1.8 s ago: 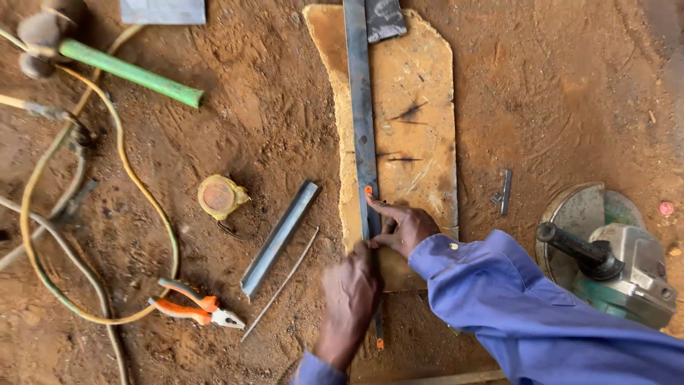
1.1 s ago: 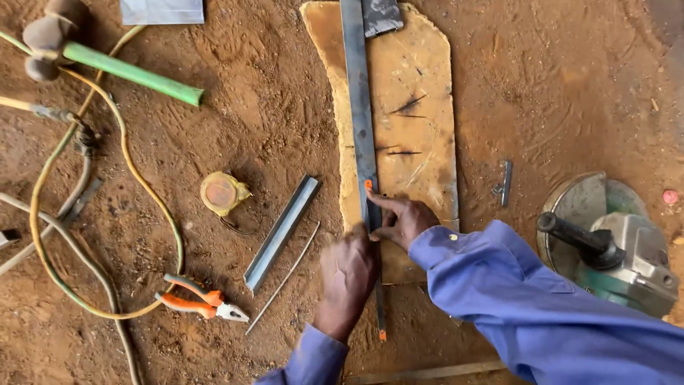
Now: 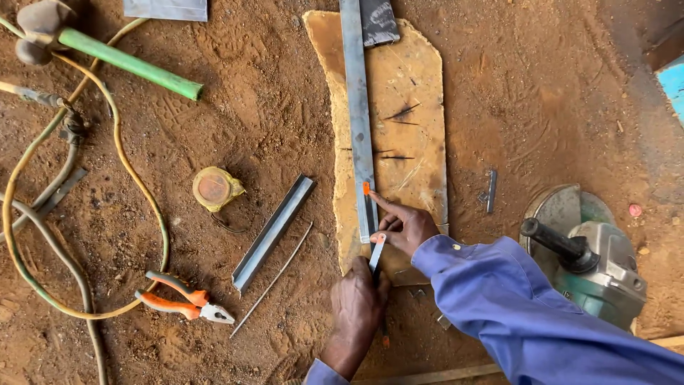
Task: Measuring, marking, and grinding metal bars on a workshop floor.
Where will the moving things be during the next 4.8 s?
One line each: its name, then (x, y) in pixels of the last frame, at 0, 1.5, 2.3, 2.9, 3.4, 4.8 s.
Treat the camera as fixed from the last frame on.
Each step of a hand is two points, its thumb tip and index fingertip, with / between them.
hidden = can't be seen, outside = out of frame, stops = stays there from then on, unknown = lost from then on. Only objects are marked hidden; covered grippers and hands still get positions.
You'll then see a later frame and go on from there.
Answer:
hacksaw blade with worn red tip: (375, 258) (379, 256) (379, 256) (363, 221) (364, 201) (379, 257)
left hand: (381, 273)/(368, 272) (388, 276)/(371, 270) (386, 274)/(370, 271) (361, 228)/(364, 237) (364, 214)/(367, 215) (388, 272)/(373, 271)

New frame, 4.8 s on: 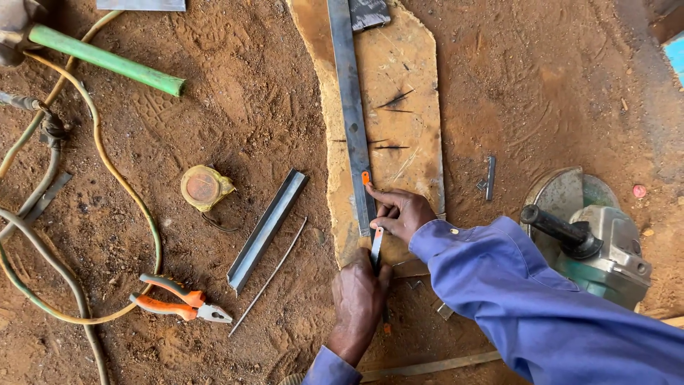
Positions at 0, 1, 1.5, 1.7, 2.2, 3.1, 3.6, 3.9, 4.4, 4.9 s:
long flat steel bar: (352, 107) (352, 107) (352, 107) (352, 107) (352, 107) (352, 107) (352, 107) (352, 107) (352, 107) (354, 91)
hacksaw blade with bright orange ends: (377, 257) (378, 256) (378, 252) (378, 250) (378, 248) (383, 256) (383, 263) (377, 271) (368, 265) (323, 264)
hacksaw blade with worn red tip: (376, 249) (376, 255) (360, 199) (357, 186) (363, 188) (367, 197) (343, 259) (345, 313) (338, 317) (310, 251)
left hand: (386, 265)/(370, 265) (387, 268)/(372, 274) (361, 200)/(361, 214) (361, 192)/(360, 202) (368, 205)/(361, 207) (366, 206)/(358, 210) (341, 260)/(338, 266) (345, 243)/(346, 253) (347, 245)/(345, 252) (330, 234)/(333, 228)
right hand: (372, 225)/(366, 189) (372, 225)/(366, 190) (374, 224)/(368, 189) (375, 221)/(368, 189) (375, 219)/(365, 190) (378, 221)/(364, 187) (372, 225)/(365, 189) (377, 225)/(379, 182) (373, 221)/(374, 211) (385, 229)/(385, 217)

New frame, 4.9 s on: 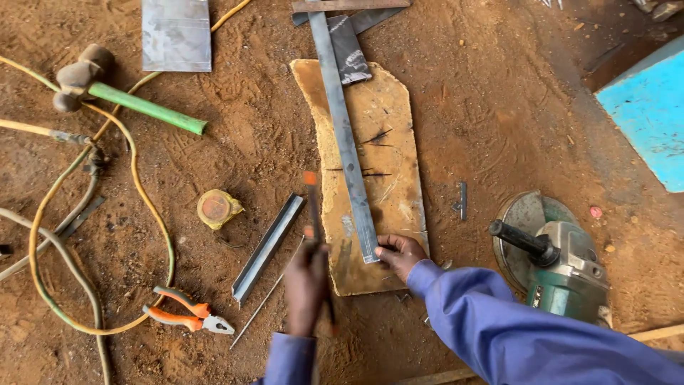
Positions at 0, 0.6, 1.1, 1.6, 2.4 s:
long flat steel bar: (342, 128) (338, 154) (348, 150) (337, 127) (338, 149)
hacksaw blade with bright orange ends: (320, 252) (251, 253) (316, 192) stops
hacksaw blade with worn red tip: (309, 257) (247, 248) (268, 263) stops
left hand: (326, 248)/(328, 245) (259, 247)/(253, 262) (361, 207)/(378, 196) (357, 168)/(360, 170) (378, 227)/(381, 208)
right hand: (375, 251)/(375, 241) (382, 290)/(381, 286) (394, 310)/(396, 298) (393, 265)/(399, 261) (450, 255)/(466, 267)

